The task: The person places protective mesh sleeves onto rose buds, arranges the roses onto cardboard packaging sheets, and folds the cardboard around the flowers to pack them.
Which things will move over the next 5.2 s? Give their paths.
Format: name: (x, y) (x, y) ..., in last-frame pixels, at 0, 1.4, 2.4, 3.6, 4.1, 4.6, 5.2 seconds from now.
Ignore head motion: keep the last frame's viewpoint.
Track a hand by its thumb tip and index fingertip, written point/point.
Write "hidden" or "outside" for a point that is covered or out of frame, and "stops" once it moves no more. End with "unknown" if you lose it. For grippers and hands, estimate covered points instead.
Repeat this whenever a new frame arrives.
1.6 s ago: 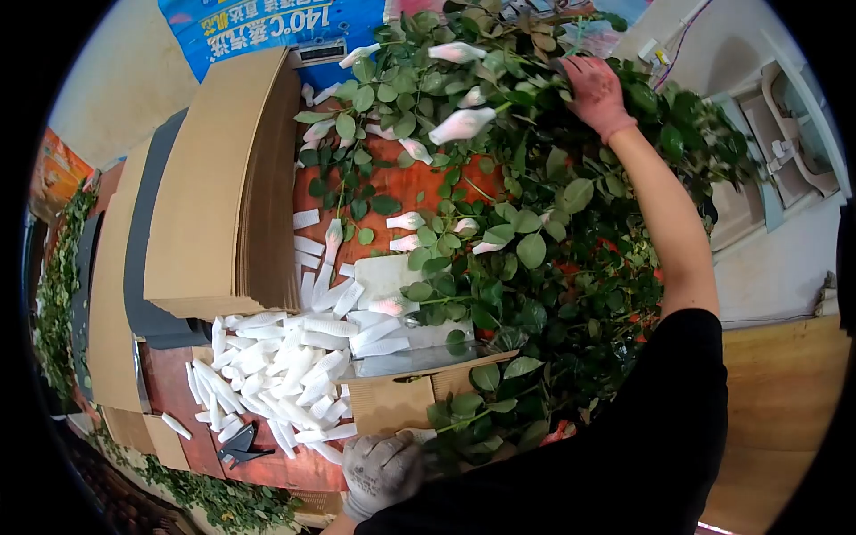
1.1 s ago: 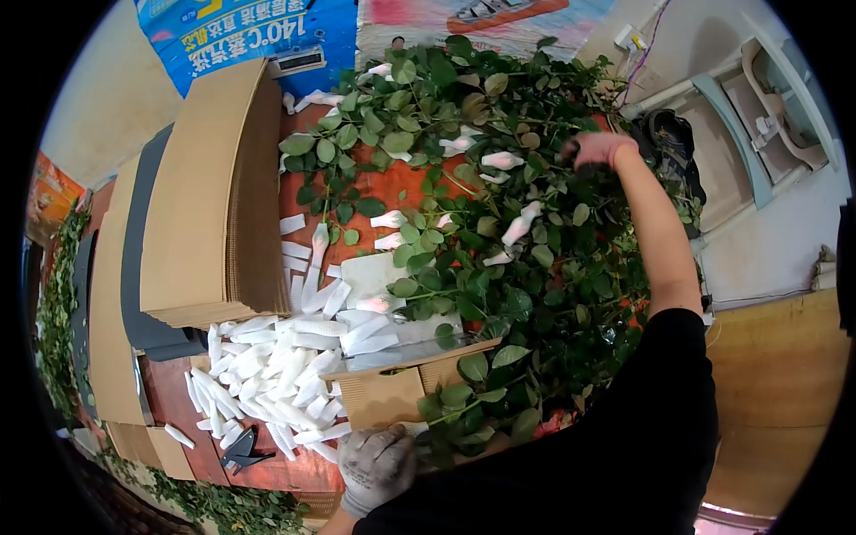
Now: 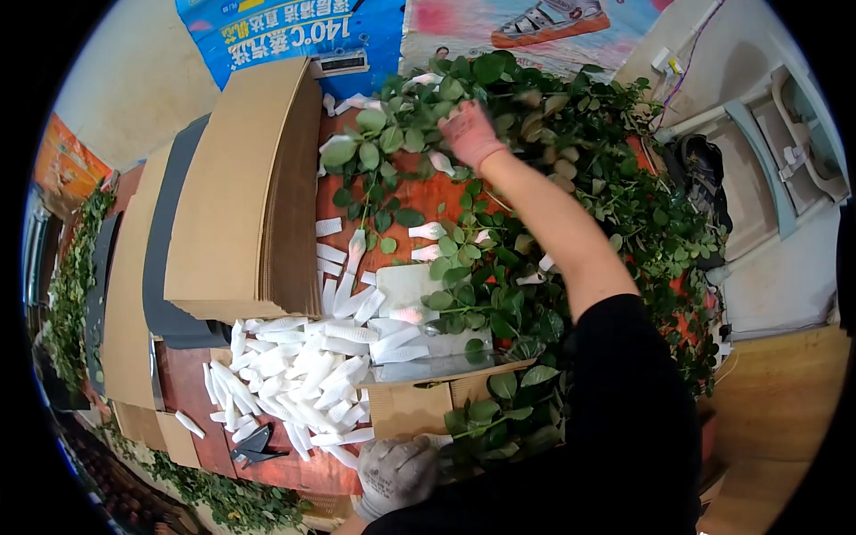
bunch of pink roses: hidden hidden (578, 188) (652, 95) (698, 112) (639, 146) hidden
bunch of sleeved roses: (475, 107) (532, 85) (516, 236) hidden hidden hidden hidden
left hand: (428, 461)/(432, 454) (430, 461)/(433, 453) (433, 461)/(433, 457) (434, 468)/(435, 460) (548, 366)/(504, 227) (667, 199)/(632, 115) (388, 511)/(384, 491)
right hand: (453, 130)/(452, 126) (574, 86)/(574, 60) (571, 218)/(569, 200) (659, 83)/(670, 58) (697, 125)/(705, 102) (610, 168)/(644, 123) unknown

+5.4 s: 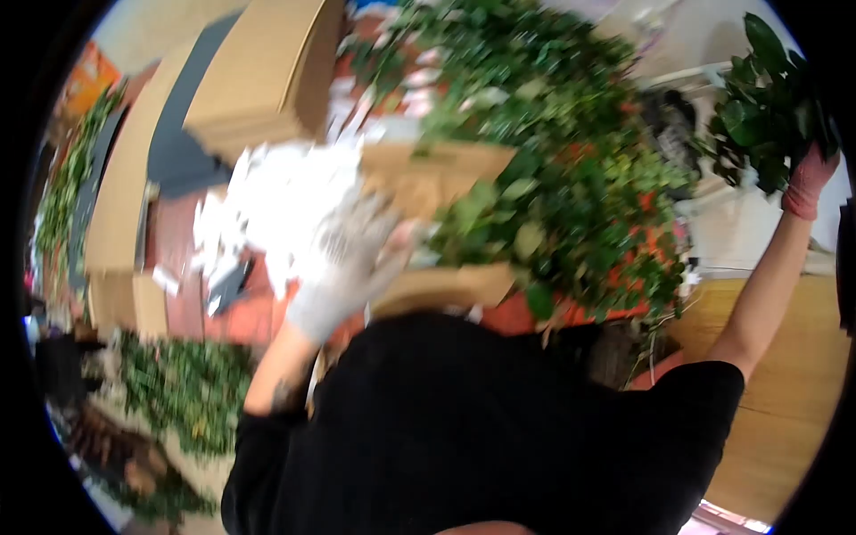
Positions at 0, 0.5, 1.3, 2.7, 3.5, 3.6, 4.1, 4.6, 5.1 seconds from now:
bunch of pink roses: (769, 114) (538, 207) (554, 207) (519, 184) (506, 193) (503, 195) (525, 204) (532, 213) (505, 197)
white mesh sleeve: (408, 226) (408, 226) (408, 226) (408, 226) (408, 226) (408, 226) (415, 243) (397, 232) hidden
left hand: (403, 249)/(399, 213) (439, 283)/(431, 236) (433, 277)/(430, 238) (433, 279)/(429, 243) (430, 290)/(430, 249) (430, 289)/(430, 248) (405, 244)/(406, 232) (397, 245)/(392, 240) (394, 271)/(405, 248)

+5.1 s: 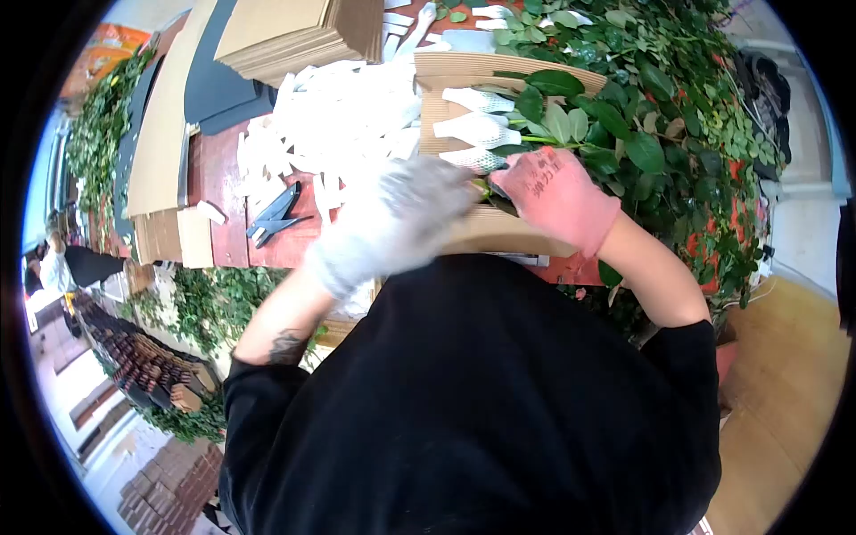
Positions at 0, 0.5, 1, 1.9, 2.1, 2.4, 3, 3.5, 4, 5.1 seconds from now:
white mesh sleeve: (475, 130) (475, 130) (475, 130) (466, 135) (459, 143) (461, 141) (469, 142) (397, 132) hidden hidden
left hand: (449, 214)/(463, 188) (470, 223)/(484, 196) (444, 169)/(443, 159) (483, 222)/(486, 181) (483, 221)/(487, 181) (483, 221)/(487, 179) (449, 143)/(454, 128) (360, 135)/(362, 122) (506, 237)/(498, 173) (502, 221)/(485, 151)
right hand: (513, 199)/(498, 182) (518, 175)/(507, 144) (517, 180)/(507, 149) (515, 166)/(498, 128) (504, 158)/(485, 134) (513, 155)/(495, 133) (519, 160)/(501, 127) (516, 157)/(501, 123) (515, 154)/(498, 124) (515, 138)/(499, 107)

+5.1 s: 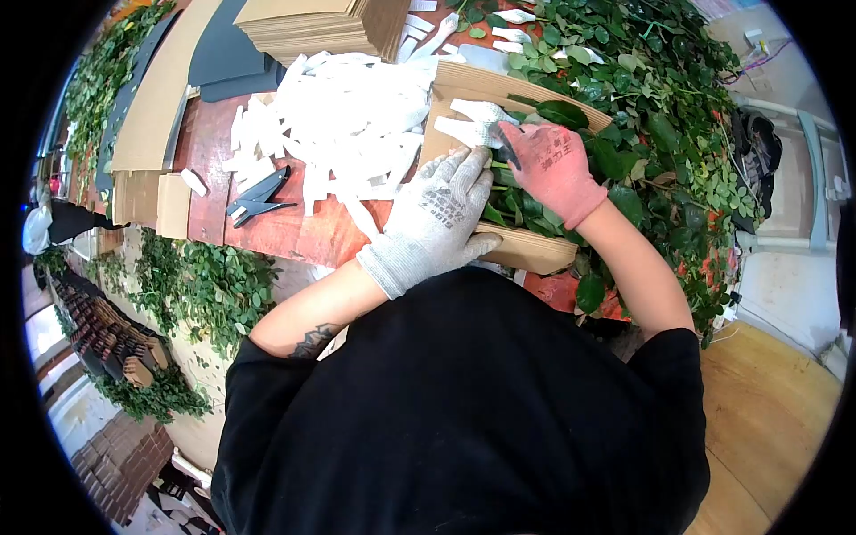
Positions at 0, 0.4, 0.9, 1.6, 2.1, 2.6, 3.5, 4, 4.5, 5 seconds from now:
bunch of pink roses: (588, 160) (593, 165) (594, 179) (591, 176) (586, 172) (574, 180) (572, 193) (564, 187) stops
left hand: (492, 237)/(487, 169) (476, 207)/(483, 158) (444, 132)/(451, 123) (504, 201)/(491, 137) (493, 201)/(490, 142) (461, 113)/(463, 104) (492, 182)/(509, 133) (488, 191)/(506, 133) (475, 194)/(497, 140) (483, 194)/(499, 139)
right hand: (515, 160)/(505, 128) (517, 164)/(505, 127) (522, 157)/(512, 129) (516, 149)/(516, 130) (509, 133)/(508, 119) (520, 132)/(523, 131) (514, 149)/(519, 136) (626, 193)/(645, 162) (613, 220)/(631, 197) (679, 195)/(681, 167)

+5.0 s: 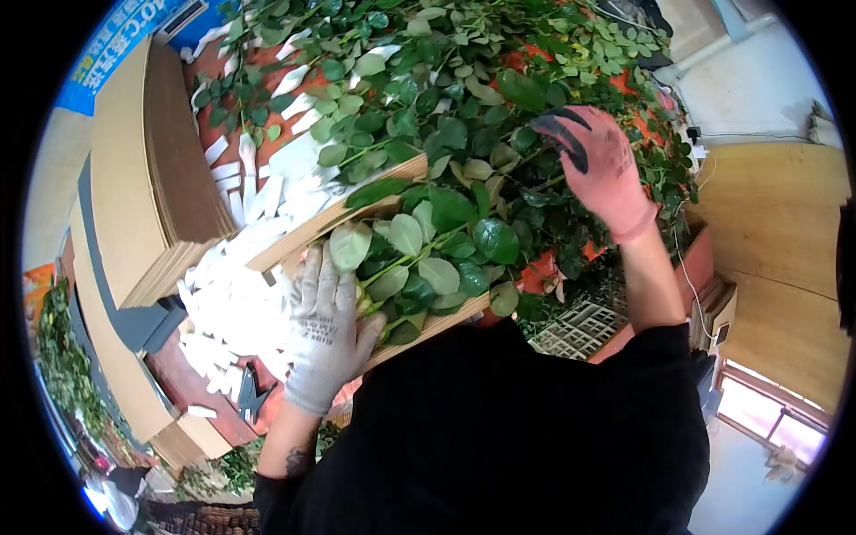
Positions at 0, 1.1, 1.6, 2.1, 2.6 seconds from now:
left hand: (374, 320)/(346, 266) (366, 321)/(345, 263) (366, 321)/(345, 263) (359, 321)/(341, 283) (348, 326)/(336, 289)
right hand: (559, 156)/(541, 123) (547, 188)/(541, 163) (543, 158)/(536, 139) (545, 150)/(533, 125) (549, 149)/(540, 115)

